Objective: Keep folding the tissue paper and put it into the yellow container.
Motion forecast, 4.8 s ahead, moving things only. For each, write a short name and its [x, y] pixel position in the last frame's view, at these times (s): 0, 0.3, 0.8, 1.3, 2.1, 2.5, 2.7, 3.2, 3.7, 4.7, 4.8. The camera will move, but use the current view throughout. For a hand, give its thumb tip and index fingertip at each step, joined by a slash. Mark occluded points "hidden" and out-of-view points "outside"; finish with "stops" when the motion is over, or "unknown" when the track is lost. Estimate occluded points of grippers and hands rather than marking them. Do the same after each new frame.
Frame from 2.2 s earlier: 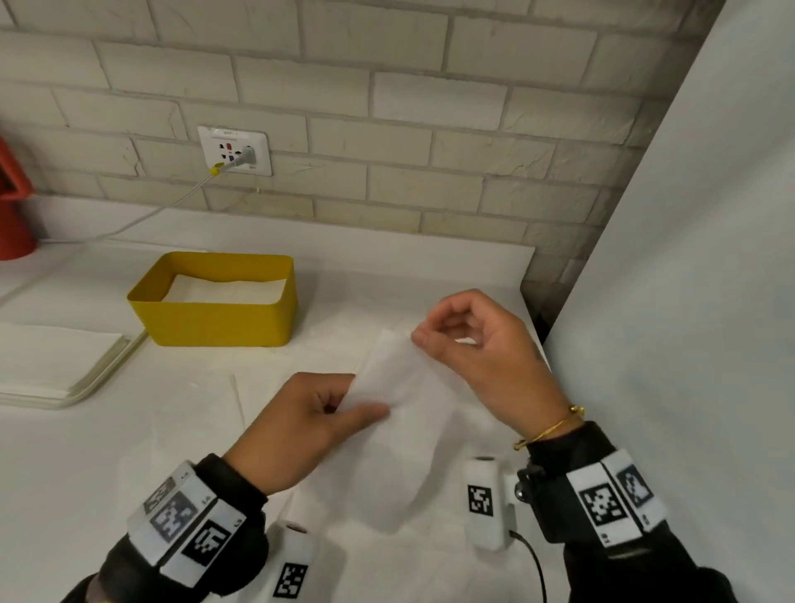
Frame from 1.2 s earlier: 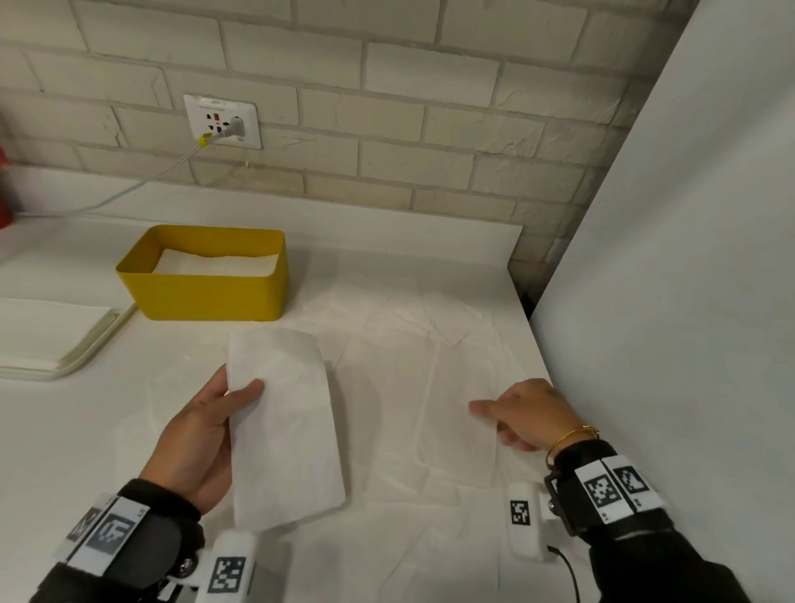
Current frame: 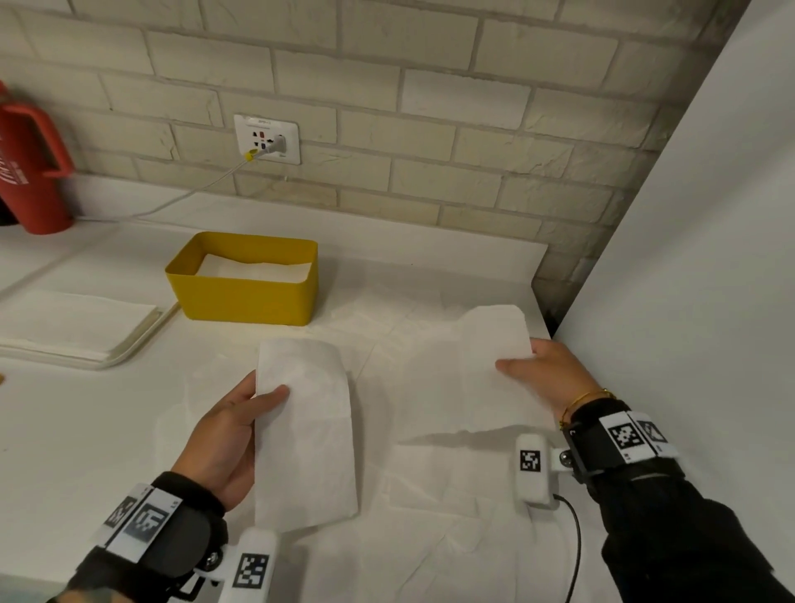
stack of folded white tissues: [306, 435] [301, 437] [316, 424] [317, 416] [334, 403] [356, 405] [359, 405] [317, 369] [361, 376] [342, 363] [343, 361]
white tissue sheet: [470, 375] [474, 417] [448, 417] [457, 413] [358, 400] [368, 401] [371, 401] [396, 365] [368, 371] hidden hidden
left hand: [284, 391]/[297, 362] [281, 395]/[295, 368] [295, 383]/[306, 355] [295, 375]/[308, 350] [335, 359]/[354, 352] [347, 375]/[356, 352] [340, 363]/[358, 353] [284, 325]/[307, 315] [315, 329]/[343, 316] [310, 317]/[325, 321] [308, 313]/[322, 315]
right hand: [498, 364]/[497, 355] [506, 404]/[520, 387] [469, 386]/[478, 398] [471, 393]/[491, 400] [345, 375]/[353, 384] [374, 336]/[383, 326] [379, 335]/[381, 330] [402, 315]/[403, 310] [373, 304]/[365, 304] [344, 357]/[350, 338] [341, 380]/[336, 360]

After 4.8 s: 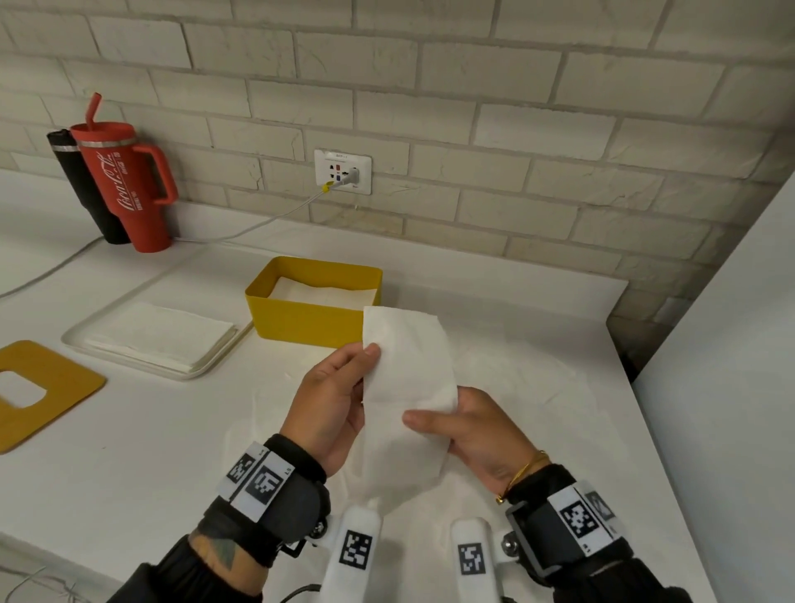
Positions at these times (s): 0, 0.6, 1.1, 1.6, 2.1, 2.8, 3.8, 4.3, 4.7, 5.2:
stack of folded white tissues: [407, 398] [385, 420] [361, 418] [355, 428] [351, 436] [371, 440] [382, 429] [377, 433] [408, 429] [403, 421]
white tissue sheet: hidden hidden [495, 465] [521, 437] [551, 462] [525, 460] [443, 430] [439, 385] [412, 427] hidden
left hand: [377, 347]/[390, 349] [371, 379]/[384, 363] [344, 376]/[353, 353] [338, 385]/[347, 364] [336, 393]/[346, 369] [355, 397]/[366, 372] [403, 396]/[406, 367] [369, 370]/[386, 355] [355, 358]/[396, 367] [371, 362]/[398, 366]
right hand: [405, 418]/[399, 395] [414, 436]/[415, 427] [519, 426]/[533, 430] [563, 403]/[597, 377] [600, 483]/[624, 410] [547, 450]/[566, 469] [459, 372]/[465, 377] [477, 383]/[461, 344] [419, 378]/[426, 392] [420, 385]/[418, 391]

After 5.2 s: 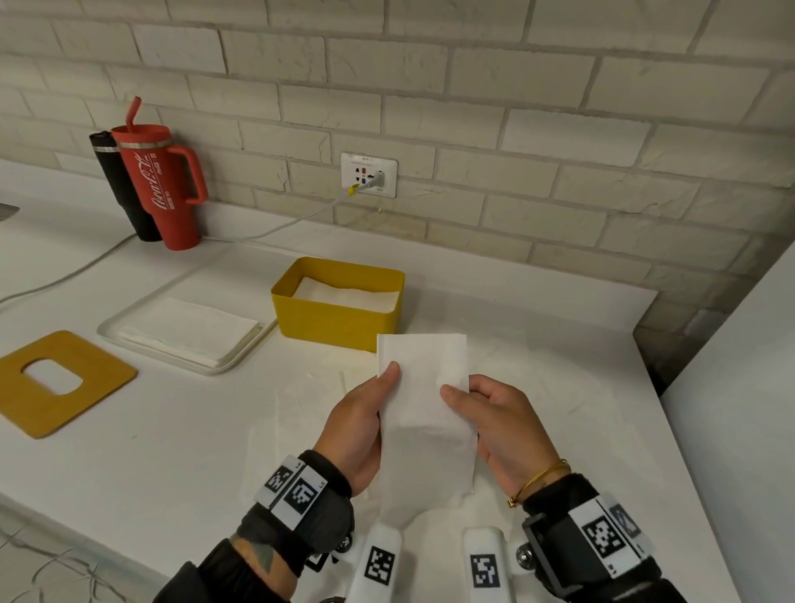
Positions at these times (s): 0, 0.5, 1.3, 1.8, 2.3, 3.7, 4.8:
stack of folded white tissues: [426, 425] [369, 404] [322, 422] [381, 403] [410, 416] [437, 402] [411, 409]
white tissue sheet: hidden [501, 409] [502, 459] [539, 409] [462, 422] [440, 399] hidden
left hand: [395, 365]/[421, 370] [334, 344]/[354, 344] [282, 370]/[304, 372] [354, 340]/[377, 346] [428, 362]/[446, 361] [389, 340]/[424, 344] [405, 358]/[413, 346]
right hand: [444, 389]/[441, 396] [462, 453]/[469, 453] [528, 428]/[534, 415] [560, 344]/[549, 342] [443, 337]/[453, 344] [460, 353]/[452, 356] [403, 427]/[399, 402]

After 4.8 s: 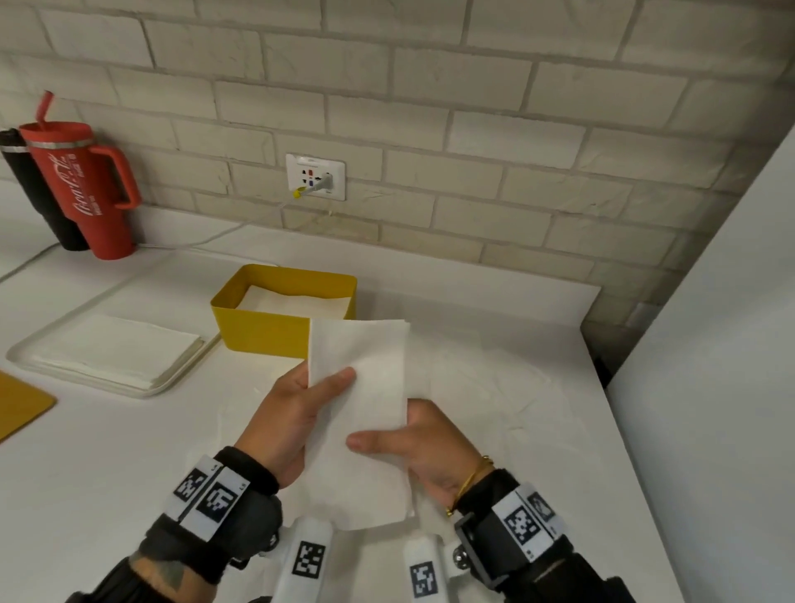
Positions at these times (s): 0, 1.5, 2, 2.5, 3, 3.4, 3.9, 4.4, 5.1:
stack of folded white tissues: [358, 423] [315, 441] [307, 444] [313, 447] [311, 449] [309, 449] [316, 454] [310, 446] [339, 455]
white tissue sheet: hidden [462, 467] [466, 471] [464, 470] [466, 473] [462, 465] [440, 449] [357, 456] [320, 436]
left hand: [349, 370]/[359, 357] [297, 396]/[306, 379] [288, 399]/[297, 382] [294, 401]/[303, 385] [292, 402]/[301, 385] [290, 401]/[301, 384] [301, 404]/[309, 387] [315, 402]/[331, 396] [313, 404]/[324, 412]
right hand: [348, 443]/[347, 416] [490, 411]/[492, 401] [490, 412]/[487, 406] [488, 410]/[491, 407] [488, 409]/[486, 404] [475, 386]/[479, 387] [436, 428]/[437, 389] [367, 386]/[369, 367] [364, 395]/[375, 438]

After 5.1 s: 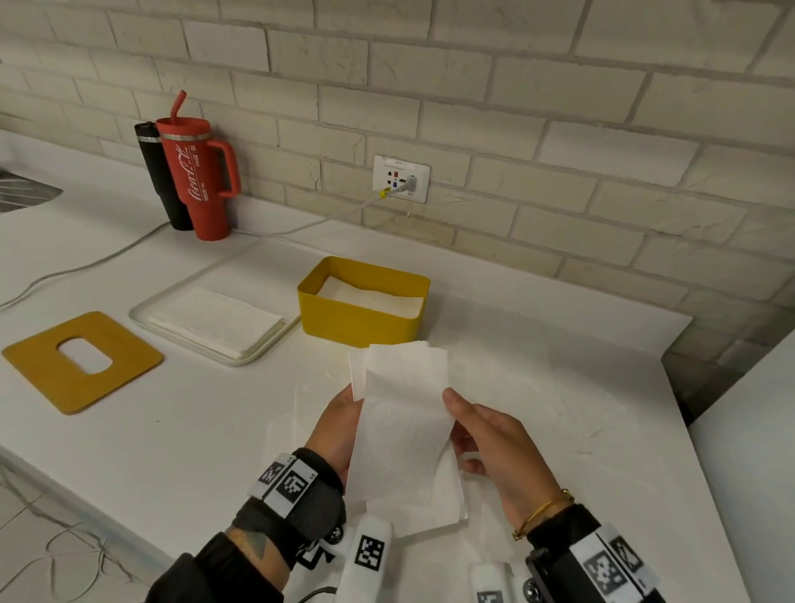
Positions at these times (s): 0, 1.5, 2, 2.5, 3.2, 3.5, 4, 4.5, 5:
stack of folded white tissues: [410, 448] [387, 442] [411, 439] [408, 440] [416, 433] [407, 422] [398, 423] [417, 430] [413, 434]
white tissue sheet: [402, 425] [465, 419] [413, 438] hidden hidden hidden hidden hidden hidden
white tissue sheet: hidden hidden hidden hidden hidden hidden [527, 483] [533, 440] [461, 425]
left hand: [389, 394]/[399, 404] [380, 376]/[394, 376] [353, 357]/[399, 368] [378, 369]/[404, 379] [415, 392]/[427, 382] [399, 385]/[411, 374] [389, 389]/[396, 374] [407, 391]/[418, 383] [425, 407]/[429, 386]
right hand: [446, 393]/[446, 437] [471, 382]/[459, 359] [415, 403]/[408, 391] [399, 419]/[397, 403] [408, 428]/[408, 412] [417, 474]/[415, 449] [531, 459]/[561, 476] [533, 401]/[543, 395] [486, 387]/[501, 383]

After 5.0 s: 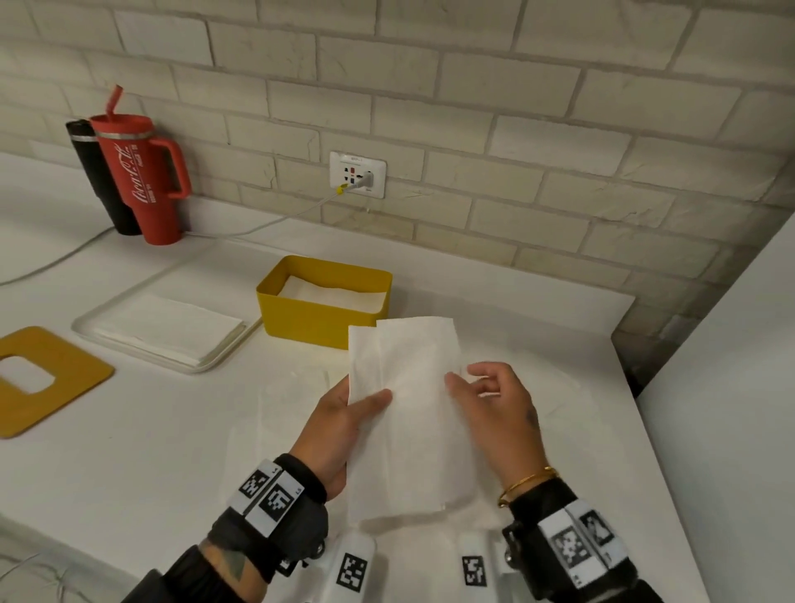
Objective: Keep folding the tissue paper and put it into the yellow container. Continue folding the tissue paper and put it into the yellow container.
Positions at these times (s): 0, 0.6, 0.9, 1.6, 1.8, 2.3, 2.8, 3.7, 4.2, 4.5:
stack of folded white tissues: [379, 425] [386, 426] [397, 431] [398, 421] [379, 408] [312, 431] [172, 312] [172, 343] [303, 275] [327, 288]
white tissue sheet: [425, 413] [445, 351] [398, 429] hidden hidden hidden hidden hidden hidden hidden
left hand: [389, 398]/[393, 377] [361, 372]/[374, 355] [354, 358]/[392, 373] [371, 369]/[394, 367] [349, 356]/[372, 351] [305, 425]/[316, 381] [135, 327]/[137, 295] [169, 286]/[161, 272] [257, 255]/[253, 239] [285, 264]/[295, 232]
right hand: [446, 374]/[460, 369] [488, 347]/[476, 325] [417, 381]/[409, 391] [409, 384]/[414, 388] [402, 448]/[417, 425] [311, 411]/[309, 394] [194, 322]/[181, 310] [194, 354]/[199, 339] [362, 267]/[375, 260] [376, 273]/[380, 268]

